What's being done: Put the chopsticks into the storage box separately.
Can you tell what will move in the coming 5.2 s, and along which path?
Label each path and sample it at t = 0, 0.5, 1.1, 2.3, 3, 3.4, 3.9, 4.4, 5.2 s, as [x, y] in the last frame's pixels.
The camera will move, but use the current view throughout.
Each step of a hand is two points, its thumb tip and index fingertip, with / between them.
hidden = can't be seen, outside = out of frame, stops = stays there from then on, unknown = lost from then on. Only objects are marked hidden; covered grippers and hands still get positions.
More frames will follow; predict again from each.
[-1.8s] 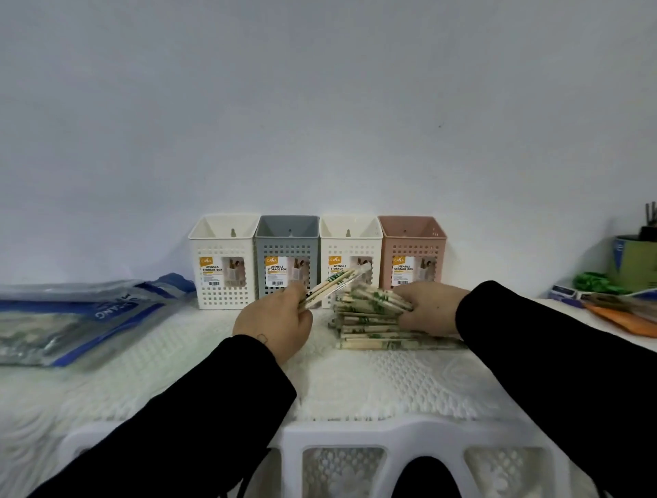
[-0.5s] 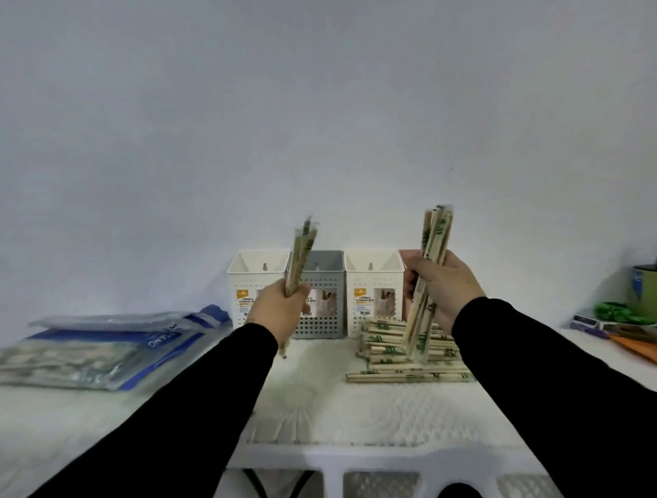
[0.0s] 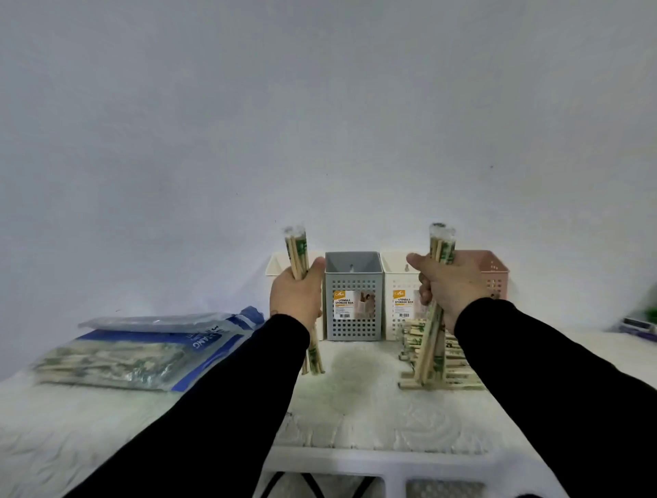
bunch of wrapped chopsticks: [305, 300] [287, 317] [251, 209] [283, 283] [283, 283] [283, 283] [283, 283] [283, 283] hidden
bunch of wrapped chopsticks: [435, 305] [367, 320] [343, 207] [310, 277] [310, 277] [310, 277] [310, 277] [310, 277] hidden
bunch of wrapped chopsticks: hidden hidden hidden hidden hidden hidden [467, 368] [389, 345] [287, 318]
bunch of wrapped chopsticks: hidden hidden hidden hidden hidden hidden [477, 337] [479, 329] [385, 313]
left hand: [321, 258]/[320, 281] [299, 304]/[290, 310] [260, 206]/[253, 213] [406, 321]/[401, 312] [485, 375]/[472, 349] [486, 374]/[472, 348] [467, 374]/[460, 360] [388, 349]/[380, 349] [302, 275]/[298, 275]
right hand: [408, 256]/[421, 266] [341, 292]/[362, 303] [334, 191]/[341, 200] [458, 313]/[462, 315] [482, 333]/[473, 321] [475, 338]/[466, 323] [476, 352]/[469, 338] [480, 332]/[470, 324] [363, 266]/[367, 267]

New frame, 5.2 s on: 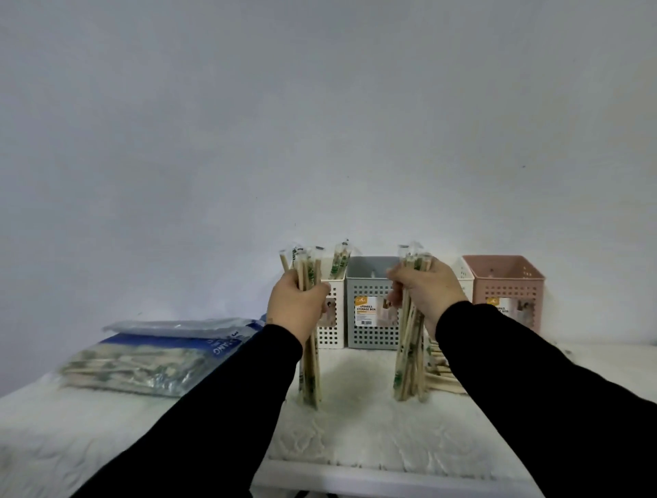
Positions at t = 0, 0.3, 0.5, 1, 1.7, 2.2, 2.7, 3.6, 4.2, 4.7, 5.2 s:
bunch of wrapped chopsticks: [309, 327] [296, 310] [291, 328] [263, 268] [301, 259] [298, 284] [298, 284] hidden hidden hidden hidden
bunch of wrapped chopsticks: [413, 323] [392, 307] [387, 329] [375, 257] [343, 254] [322, 277] [315, 263] hidden hidden hidden hidden
left hand: [325, 282]/[321, 282] [310, 254]/[306, 277] [305, 277]/[304, 304] [271, 249]/[264, 265] [315, 249]/[301, 255] [313, 294]/[298, 273] [312, 297]/[299, 274] [340, 291]/[334, 272] [498, 388]/[488, 345] [511, 387]/[492, 359] [483, 387]/[480, 372]
right hand: [389, 273]/[393, 274] [372, 248]/[378, 262] [357, 268]/[365, 295] [378, 229]/[377, 242] [335, 236]/[344, 246] [303, 257]/[323, 245] [296, 256]/[314, 244] [425, 292]/[425, 284] [515, 338]/[508, 339] [504, 347]/[498, 341] [514, 323]/[504, 345]

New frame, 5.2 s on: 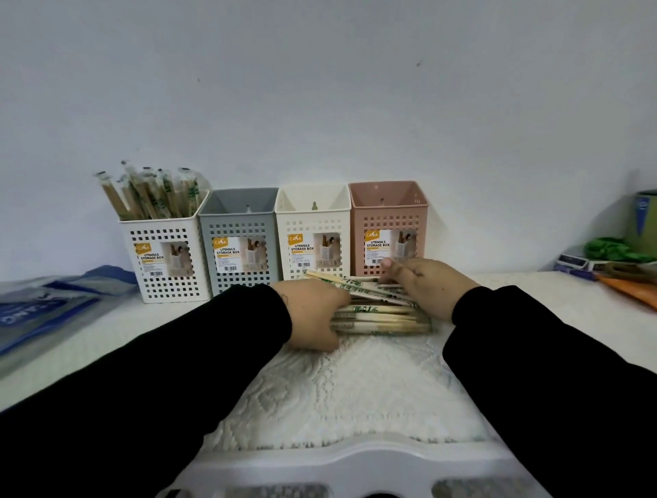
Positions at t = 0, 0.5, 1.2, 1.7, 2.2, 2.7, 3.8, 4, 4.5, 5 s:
bunch of wrapped chopsticks: [344, 316] [279, 275] [280, 277] [258, 253] [234, 265] [221, 272] [141, 131] [168, 121] [227, 213] hidden
bunch of wrapped chopsticks: hidden [352, 311] [360, 298] [413, 251] [387, 227] [380, 255] [289, 122] [268, 116] [255, 211] [256, 221]
left hand: [340, 332]/[343, 314] [301, 283]/[290, 275] [301, 284]/[281, 279] [280, 246]/[266, 252] [256, 225]/[250, 233] [242, 180]/[233, 202] [144, 105]/[142, 125] [172, 97]/[163, 110] [237, 184]/[215, 176] [286, 318]/[304, 296]
right hand: [380, 256]/[382, 282] [340, 319]/[346, 282] [351, 317]/[352, 297] [385, 243]/[385, 237] [357, 173]/[369, 178] [350, 179]/[360, 188] [287, 78]/[291, 100] [267, 77]/[272, 99] [247, 162]/[272, 172] [374, 275]/[373, 281]

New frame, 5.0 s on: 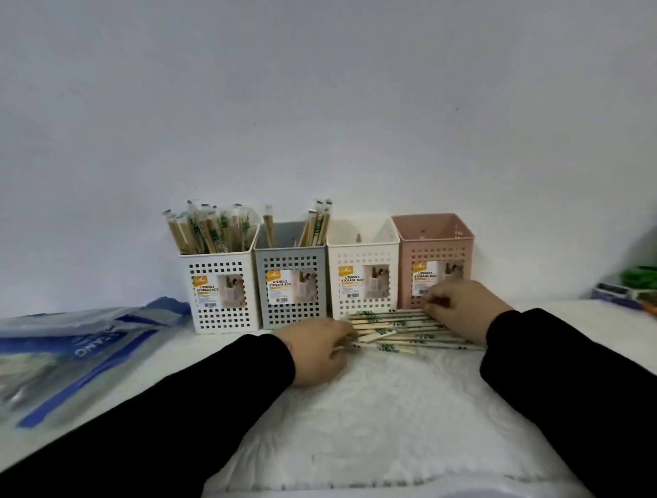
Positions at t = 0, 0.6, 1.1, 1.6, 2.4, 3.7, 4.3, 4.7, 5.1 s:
bunch of wrapped chopsticks: hidden [408, 333] [414, 342] [414, 352] [311, 281] [219, 312] [213, 165] [261, 213] [273, 244]
bunch of wrapped chopsticks: [421, 323] [450, 322] [450, 325] [450, 334] [424, 282] [348, 304] [328, 196] [313, 217] [298, 235]
left hand: [347, 351]/[358, 328] [404, 325]/[413, 322] [429, 349]/[413, 337] [424, 359]/[418, 347] [315, 294]/[312, 298] [231, 275]/[224, 291] [208, 136]/[215, 153] [269, 186]/[259, 200] [275, 241]/[267, 232]
right hand: [426, 307]/[425, 312] [455, 306]/[435, 310] [428, 314]/[417, 315] [417, 335]/[417, 333] [412, 287]/[416, 293] [324, 249]/[340, 276] [335, 165]/[331, 183] [297, 188]/[328, 188] [297, 216]/[314, 218]

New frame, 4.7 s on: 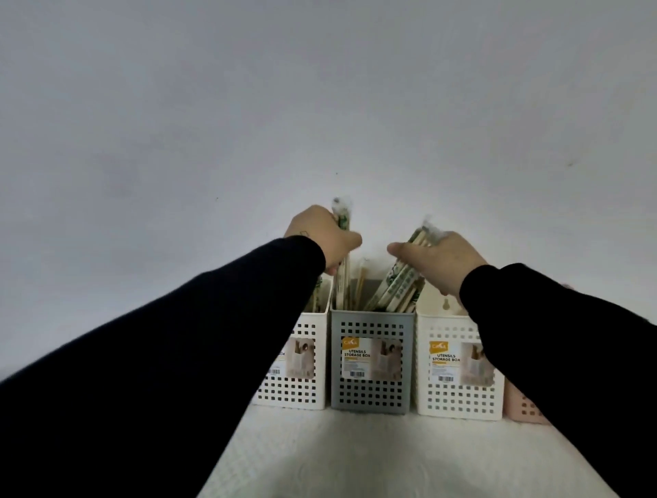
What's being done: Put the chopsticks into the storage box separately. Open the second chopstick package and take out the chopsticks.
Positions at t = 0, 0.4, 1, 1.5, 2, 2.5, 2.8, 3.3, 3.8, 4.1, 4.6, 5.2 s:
bunch of wrapped chopsticks: [342, 269] [352, 306] hidden hidden hidden hidden hidden hidden hidden hidden hidden hidden
bunch of wrapped chopsticks: [400, 277] [383, 297] [370, 313] hidden hidden hidden hidden hidden hidden hidden hidden hidden
blue and clear chopstick package: [87, 389] [87, 389] [87, 389] [87, 389] [87, 389] [24, 457] [49, 449] [44, 440] [382, 394] [444, 456] outside outside
left hand: [354, 240]/[340, 255] [355, 303]/[345, 290] [345, 312]/[348, 304] [342, 317]/[344, 300] [288, 416]/[278, 428] outside outside [13, 395]/outside [346, 385]/[341, 471] [406, 419]/[378, 482] [453, 172]/[451, 231] [474, 180]/[474, 227]
right hand: [388, 245]/[415, 244] [382, 275]/[403, 279] [345, 267]/[357, 246] [347, 256]/[351, 244] [330, 395]/[326, 394] [129, 450]/[130, 472] [133, 443]/[144, 455] [194, 358]/[183, 366] [436, 173]/[468, 188] [454, 230]/[490, 245] [461, 198]/[458, 276] [427, 189]/[457, 238]

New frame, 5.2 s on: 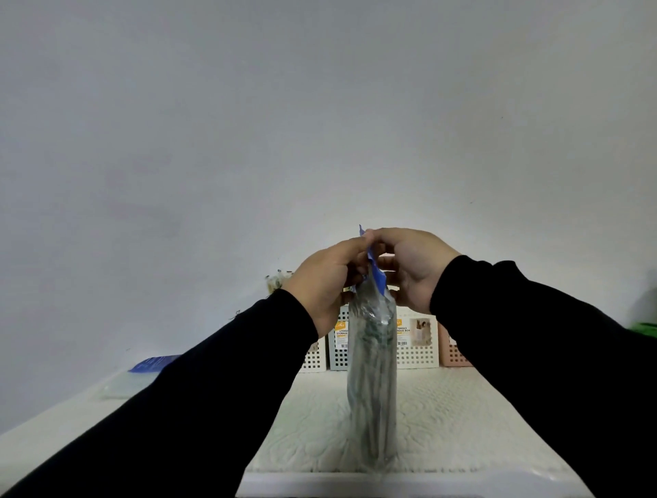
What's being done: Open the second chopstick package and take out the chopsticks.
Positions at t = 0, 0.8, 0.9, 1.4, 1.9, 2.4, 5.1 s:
blue and clear chopstick package: [373, 365] [372, 372] [372, 372] [371, 360] [388, 359] [326, 351] [320, 392]
left hand: [371, 238]/[377, 252] [362, 269]/[358, 284] [359, 270]/[357, 283] [328, 249]/[335, 263] [414, 376]/[377, 308] [327, 370]/[328, 321] [351, 415]/[332, 355]
right hand: [360, 239]/[367, 257] [367, 265]/[369, 271] [367, 267]/[368, 271] [390, 244]/[399, 240] [389, 254]/[394, 259] [399, 337]/[386, 328] [390, 368]/[388, 363]

